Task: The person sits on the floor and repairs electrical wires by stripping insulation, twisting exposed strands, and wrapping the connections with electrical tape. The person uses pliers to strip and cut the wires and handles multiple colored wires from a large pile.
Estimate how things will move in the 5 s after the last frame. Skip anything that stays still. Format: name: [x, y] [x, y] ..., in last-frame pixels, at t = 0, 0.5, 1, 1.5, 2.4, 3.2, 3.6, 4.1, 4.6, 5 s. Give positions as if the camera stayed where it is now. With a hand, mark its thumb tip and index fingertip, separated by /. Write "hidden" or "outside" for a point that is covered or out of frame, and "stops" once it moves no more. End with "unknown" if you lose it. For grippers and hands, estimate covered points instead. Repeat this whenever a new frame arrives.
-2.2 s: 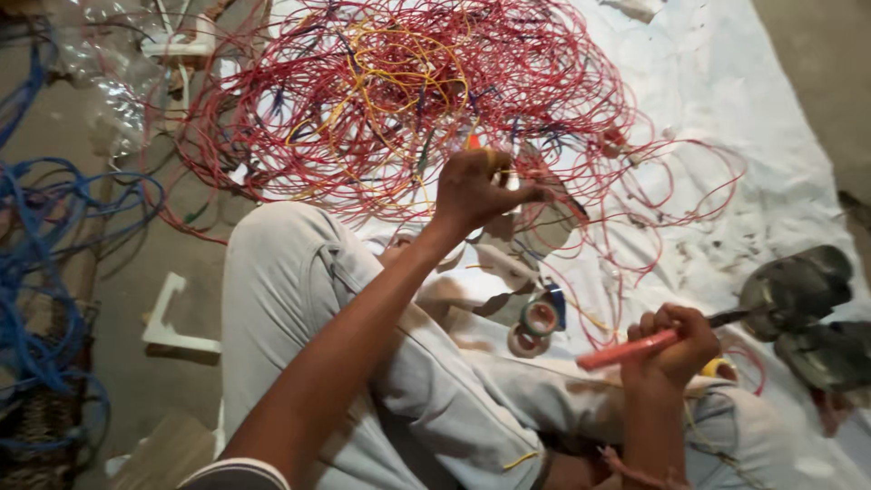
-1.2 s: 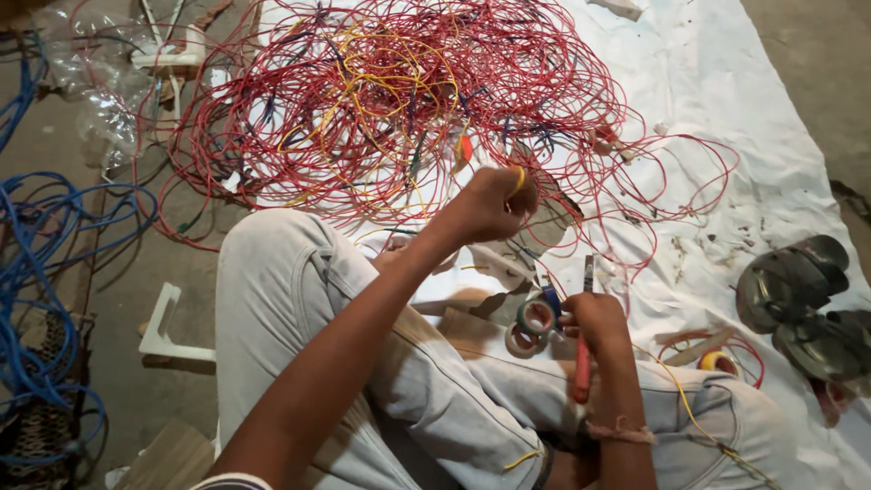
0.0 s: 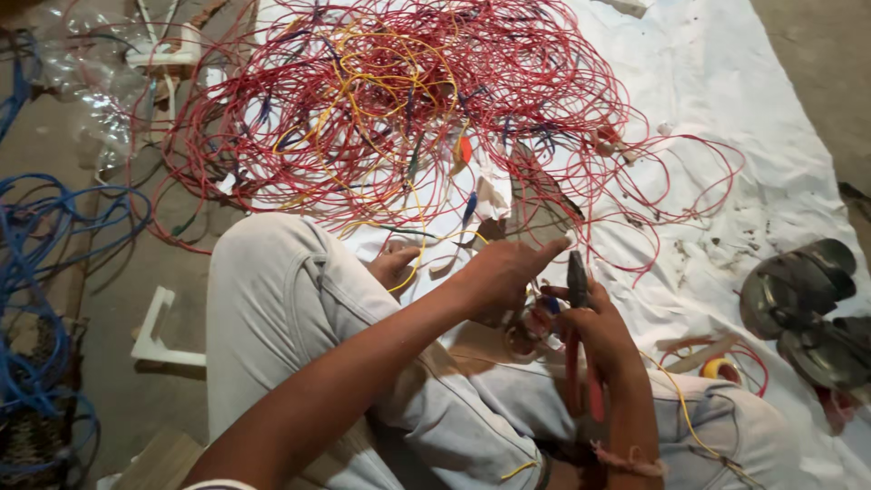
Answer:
red-handled pliers: [581, 327] [596, 319] [623, 307] [644, 325] [575, 308] [578, 294] [585, 301] [588, 295] [615, 301] [615, 294]
yellow wire: [538, 283] [548, 271] [570, 220] [564, 212] [575, 251] [589, 252] [583, 254] [594, 293] [583, 242] [575, 242]
left hand: [520, 293]/[559, 242] [545, 286]/[552, 265] [566, 221]/[572, 229] [555, 213]/[556, 212] [572, 258]/[567, 253] [588, 268]/[574, 257] [582, 263]/[561, 263] [588, 332]/[598, 345] [659, 269]/[687, 183] [619, 274]/[607, 232]
right hand: [567, 318]/[562, 288] [570, 309]/[568, 266] [613, 295]/[609, 258] [613, 307]/[593, 290] [554, 321]/[548, 299] [567, 320]/[556, 307] [569, 315]/[565, 302] [586, 305]/[579, 306] [586, 320]/[596, 323] [584, 323]/[603, 315]

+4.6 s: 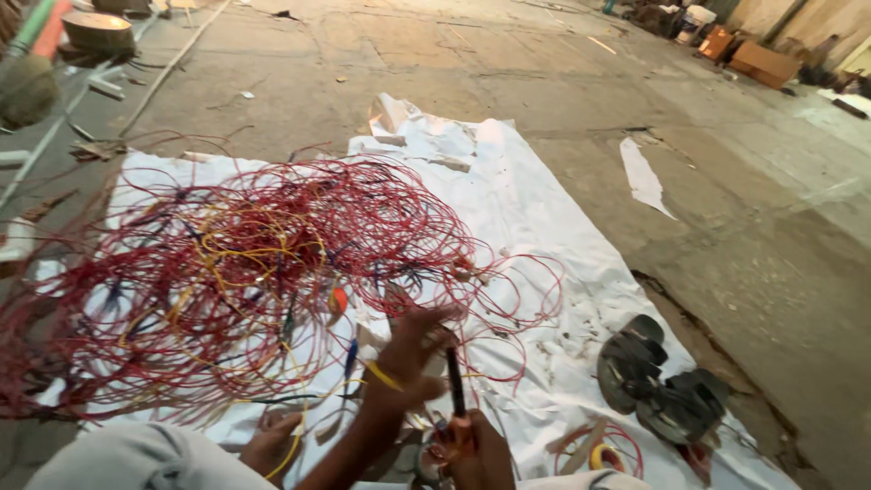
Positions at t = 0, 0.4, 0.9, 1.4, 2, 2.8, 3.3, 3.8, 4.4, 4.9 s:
red-handled pliers: [459, 408] [447, 404] [428, 413] [442, 430] [427, 426] [467, 408] [453, 417] stops
yellow wire: [385, 377] [398, 369] [359, 381] [359, 397] [357, 375] [351, 366] [438, 375] [446, 409] [512, 340] [517, 340]
yellow wire: [305, 409] [305, 409] [305, 409] [305, 409] [305, 409] [305, 409] [305, 409] [305, 409] [305, 409] [343, 401]
left hand: [446, 383]/[447, 312] [438, 389]/[422, 354] [412, 390]/[396, 380] [422, 405]/[406, 398] [423, 387]/[374, 384] [404, 392]/[383, 356] [396, 412]/[378, 435] [363, 329]/[378, 339] [349, 376]/[343, 375] [354, 404]/[353, 388]
right hand: [441, 435]/[450, 434] [431, 441]/[446, 427] [408, 459]/[395, 434] [430, 464]/[424, 419] [415, 431]/[426, 421] [456, 397]/[475, 387] [485, 364]/[476, 377] [379, 402]/[391, 368] [519, 353]/[510, 351] [527, 354]/[517, 355]

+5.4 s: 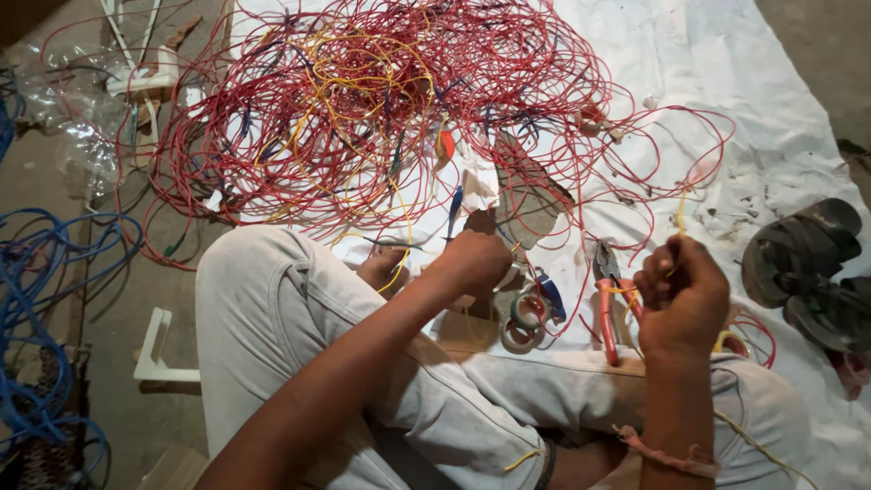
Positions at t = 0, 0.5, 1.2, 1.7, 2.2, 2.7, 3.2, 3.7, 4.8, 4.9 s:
yellow wire: [680, 229] [617, 231] [598, 229] [602, 234] [571, 261] [579, 247] [576, 254] [574, 277] [577, 255] [577, 256]
yellow wire: [512, 259] [554, 211] [567, 252] [545, 214] [559, 238] [558, 243] [563, 245] [562, 253] stops
left hand: [484, 289]/[490, 276] [538, 226]/[531, 215] [566, 269]/[566, 258] [528, 219]/[530, 216] [558, 243]/[552, 242] [561, 250]/[567, 239] [560, 252]/[572, 242] [562, 258]/[566, 247] [570, 262]/[566, 256] [570, 263]/[565, 256]
right hand: [690, 238]/[677, 247] [613, 242]/[607, 246] [582, 248]/[583, 240] [596, 242]/[584, 231] [577, 252]/[577, 240] [585, 241]/[578, 248] [584, 239]/[573, 257] [585, 243]/[568, 259] [582, 246]/[581, 274] [584, 244]/[579, 276]

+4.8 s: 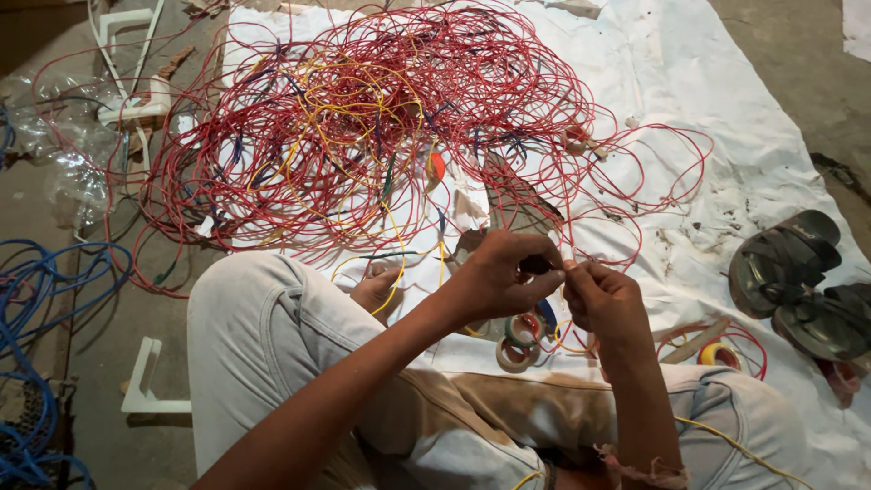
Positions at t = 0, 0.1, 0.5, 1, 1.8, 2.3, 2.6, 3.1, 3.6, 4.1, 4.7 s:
yellow wire: [566, 272] [567, 272] [569, 270] [559, 277] [580, 310] [546, 262] [547, 275] [543, 268] [547, 257] [554, 267] [574, 309]
yellow wire: [555, 271] [556, 271] [557, 268] [548, 277] [545, 272] [533, 263] [535, 270] [531, 268] [534, 259] stops
left hand: [560, 279]/[556, 273] [560, 279]/[556, 273] [557, 270]/[550, 263] [548, 281]/[538, 266] [535, 278]/[529, 264] [516, 266]/[521, 250] [528, 268]/[526, 253] [521, 268]/[520, 250] [519, 260]/[519, 245] [520, 263]/[523, 248] [519, 269]/[520, 253]
right hand: [571, 263]/[571, 290] [572, 261]/[570, 292] [571, 275]/[574, 260] [559, 274]/[561, 277] [569, 268]/[555, 278] [542, 270]/[555, 259] [550, 270]/[540, 277] [559, 265]/[552, 271] [544, 265]/[560, 253] [558, 273]/[548, 265] [555, 261]/[549, 268]

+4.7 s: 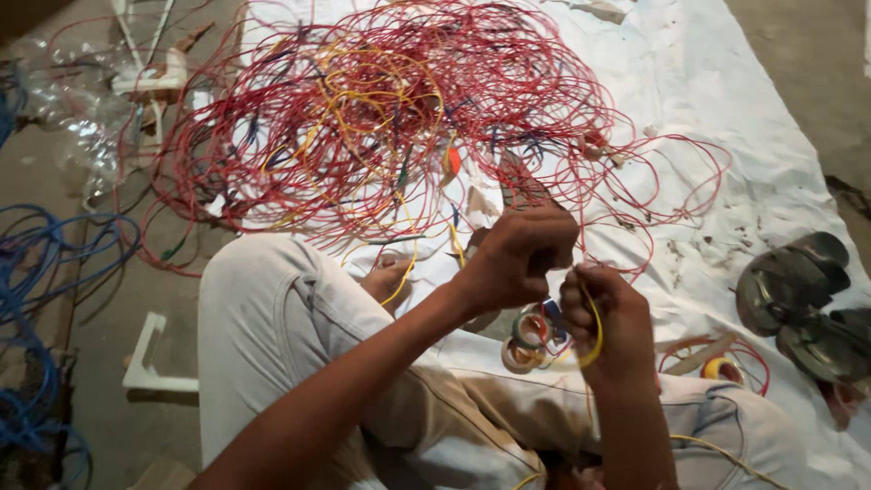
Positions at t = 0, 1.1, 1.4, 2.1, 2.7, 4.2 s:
yellow wire: [595, 316] [571, 275] [607, 323] [560, 271] [559, 274] [595, 277]
yellow wire: [562, 268] [557, 273] [571, 279] [548, 270] [547, 268] [581, 271]
left hand: [542, 271]/[546, 254] [553, 276]/[549, 253] [568, 280]/[559, 258] [540, 268]/[538, 252] [533, 262]/[534, 256] [581, 270]/[582, 278]
right hand: [578, 266]/[571, 273] [580, 291]/[584, 268] [597, 268]/[578, 285] [565, 279]/[571, 271] [551, 284]/[563, 270] [603, 276]/[590, 282]

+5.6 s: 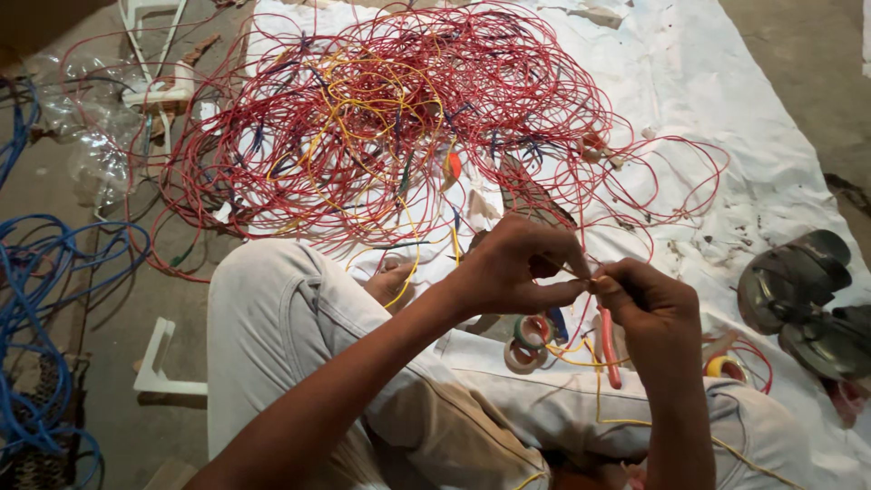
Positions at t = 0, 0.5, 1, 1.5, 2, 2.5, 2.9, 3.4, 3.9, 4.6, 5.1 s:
yellow wire: [595, 284] [595, 275] [603, 270] [612, 279] [611, 287] [603, 284] [600, 284] [604, 275] [589, 271] [601, 279] [615, 283]
yellow wire: [582, 282] [584, 269] [591, 264] [598, 276] [595, 287] [592, 278] [588, 279] [591, 272] [576, 267] [586, 280] [585, 269]
left hand: [579, 291]/[578, 278] [569, 270]/[567, 264] [594, 259]/[592, 269] [592, 279]/[592, 270] [587, 291]/[580, 300] [583, 287]/[576, 281] [588, 272]/[580, 268] [591, 270]/[584, 282] [579, 270]/[571, 263] [591, 289]/[573, 287] [579, 278]/[575, 261]
right hand: [601, 282]/[596, 276] [603, 276]/[592, 284] [612, 269]/[612, 273] [620, 273]/[609, 288] [609, 282]/[602, 297] [605, 280]/[592, 298] [602, 280]/[595, 293] [606, 273]/[600, 295] [594, 270]/[595, 261] [607, 269]/[614, 268] [629, 264]/[609, 279]

